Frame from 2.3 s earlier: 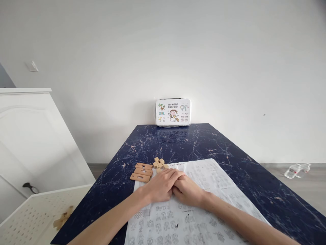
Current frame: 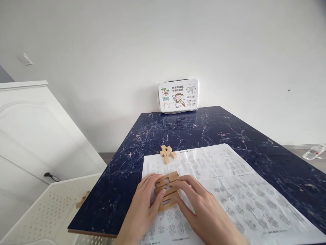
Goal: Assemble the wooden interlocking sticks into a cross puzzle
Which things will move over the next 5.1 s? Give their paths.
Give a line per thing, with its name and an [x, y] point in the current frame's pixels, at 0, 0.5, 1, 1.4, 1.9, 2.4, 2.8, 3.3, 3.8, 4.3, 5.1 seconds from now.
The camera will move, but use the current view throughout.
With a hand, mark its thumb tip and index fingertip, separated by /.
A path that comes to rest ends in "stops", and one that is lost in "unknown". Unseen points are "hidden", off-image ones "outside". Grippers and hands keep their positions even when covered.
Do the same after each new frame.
flat notched wooden slat marked 3: [168, 178] [170, 180] [169, 179] [169, 180] [171, 180] [166, 184] [164, 189] [149, 184] [155, 193] [164, 201] [160, 200]
flat wooden slat with oval slot: [168, 201] [169, 206] [170, 210] [171, 212] [172, 213] [171, 215] [169, 218] [168, 218] [174, 207] [184, 193] [180, 191]
flat notched wooden slat marked 1: [168, 189] [170, 191] [171, 190] [170, 190] [169, 192] [163, 195] [158, 202] stops
left hand: [162, 190]/[163, 177] [165, 193]/[166, 187] [162, 192]/[160, 190] [161, 191]/[160, 190] [164, 193]/[170, 181] [163, 192]/[166, 185] [158, 191]/[164, 188] [145, 188]/[147, 190] [148, 196]/[154, 199] [159, 202]/[160, 210] [153, 197]/[156, 204]
right hand: [179, 197]/[173, 190] [179, 214]/[170, 202] [178, 216]/[174, 208] [179, 218]/[174, 209] [180, 218]/[174, 209] [179, 220]/[172, 209] [179, 222]/[176, 216] [180, 219]/[178, 217] [180, 210]/[183, 216] [189, 201]/[191, 208] [184, 206]/[183, 192]

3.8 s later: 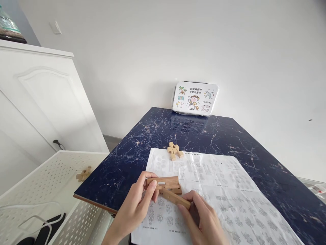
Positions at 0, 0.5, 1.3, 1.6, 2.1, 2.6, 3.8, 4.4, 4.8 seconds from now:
flat notched wooden slat marked 3: [162, 181] [170, 190] [166, 188] [167, 188] [170, 193] [170, 192] [172, 199] [171, 198] [169, 203]
flat wooden slat with oval slot: [176, 199] [188, 188] [185, 186] [185, 186] [188, 190] [186, 189] [188, 193] [187, 192] [183, 194]
left hand: [156, 181]/[159, 186] [165, 190]/[163, 197] [160, 184]/[160, 191] [161, 186]/[160, 193] [163, 189]/[163, 205] [160, 186]/[160, 201] [167, 197]/[165, 215] [167, 195]/[165, 213] [169, 201]/[168, 215]
right hand: [182, 202]/[182, 209] [192, 196]/[191, 203] [188, 200]/[186, 188] [185, 203]/[184, 188] [189, 205]/[186, 192] [188, 206]/[185, 192] [188, 204]/[186, 193] [188, 205]/[185, 185] [188, 206]/[181, 186]

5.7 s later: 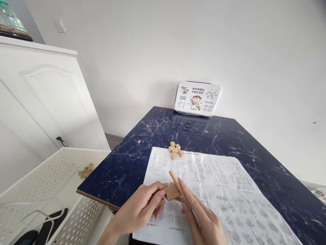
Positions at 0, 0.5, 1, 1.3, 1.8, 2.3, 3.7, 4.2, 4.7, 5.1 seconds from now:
flat notched wooden slat marked 3: [169, 193] [169, 190] [170, 193] [170, 194] [172, 191] [171, 202] [173, 204] [159, 178] [161, 175] [156, 170]
flat wooden slat with oval slot: [180, 190] [180, 186] [175, 187] [175, 187] [169, 188] [174, 194] [175, 197] [160, 174] [161, 171] [155, 165]
flat notched wooden slat marked 1: [176, 184] [176, 184] [176, 184] [176, 184] [176, 184] [176, 184] [176, 184] [176, 184] [173, 193] [180, 194]
left hand: [166, 191]/[164, 206] [167, 190]/[165, 205] [167, 192]/[167, 206] [168, 192]/[167, 205] [170, 189]/[169, 203] [170, 197]/[170, 212] [175, 201]/[173, 213] [158, 177]/[161, 189] [160, 178]/[163, 187] [156, 174]/[160, 177]
right hand: [188, 206]/[182, 183] [187, 205]/[184, 181] [188, 207]/[180, 185] [187, 210]/[180, 187] [183, 211]/[177, 190] [181, 208]/[175, 190] [181, 209]/[174, 194] [179, 204]/[173, 186] [177, 200]/[174, 191] [183, 197]/[179, 199]

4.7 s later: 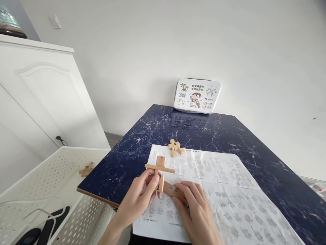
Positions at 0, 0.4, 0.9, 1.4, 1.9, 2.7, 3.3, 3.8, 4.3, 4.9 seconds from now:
flat notched wooden slat marked 3: [160, 173] [157, 168] [167, 176] [175, 186] [172, 191] [175, 202] [173, 195] [178, 188] [180, 189] [180, 191]
flat wooden slat with oval slot: [160, 169] [155, 163] [165, 171] [169, 179] [170, 184] [169, 195] [178, 195] [184, 192] stops
flat notched wooden slat marked 1: [173, 191] [179, 191] [192, 189] [190, 194] [188, 201] [181, 203] [174, 189] [178, 183] [180, 182] [182, 186]
left hand: [159, 176]/[162, 185] [155, 172]/[160, 175] [163, 181]/[167, 186] [170, 189]/[172, 200] [168, 193]/[173, 200] [176, 206]/[171, 227] [173, 223]/[180, 203] [173, 205]/[172, 206] [172, 204]/[172, 209] [174, 210]/[175, 211]
right hand: [177, 197]/[174, 188] [183, 194]/[178, 196] [194, 193]/[193, 194] [193, 196]/[192, 191] [193, 201]/[189, 200] [188, 197]/[182, 196] [188, 195]/[180, 193] [190, 194]/[181, 196] [188, 195]/[184, 207] [188, 196]/[185, 213]

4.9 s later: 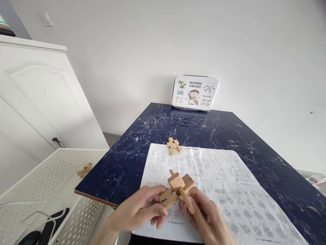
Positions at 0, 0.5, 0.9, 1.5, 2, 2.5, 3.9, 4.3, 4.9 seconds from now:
flat notched wooden slat marked 3: [177, 192] [177, 187] [177, 186] [218, 167] [247, 180] [238, 163] stops
flat wooden slat with oval slot: [183, 193] [181, 192] [179, 190] [217, 167] [254, 180] [239, 164] stops
flat notched wooden slat marked 1: [179, 186] [176, 182] [175, 178] [217, 167] [245, 177] [236, 163] stops
left hand: [172, 209]/[173, 210] [169, 203]/[177, 201] [170, 194]/[179, 198] [170, 198]/[175, 191] [172, 201]/[176, 196] [173, 200]/[176, 196] [185, 153]/[181, 140] [187, 157]/[183, 142] [179, 154]/[179, 141]
right hand: [186, 195]/[184, 212] [187, 193]/[181, 200] [186, 194]/[179, 203] [224, 180]/[223, 188] [236, 185]/[240, 173] [230, 187]/[235, 191] [246, 185]/[251, 181] [234, 166]/[235, 164] [182, 156]/[179, 147]

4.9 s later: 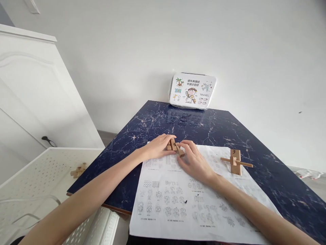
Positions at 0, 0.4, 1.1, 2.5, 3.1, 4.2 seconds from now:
small notched wooden stick: [171, 145] [173, 147] [173, 147] [164, 140] [169, 140] [182, 134]
small crossed wooden sticks: [179, 150] [181, 150] [181, 151] [185, 149] [184, 146] [186, 140]
left hand: [178, 153]/[177, 140] [179, 154]/[180, 142] [179, 154]/[180, 143] [162, 126]/[173, 136] [170, 138]/[176, 134] [182, 136]/[180, 139]
right hand: [180, 155]/[178, 146] [182, 156]/[179, 151] [183, 156]/[180, 150] [193, 140]/[189, 146] [190, 143]/[185, 142] [197, 137]/[191, 135]

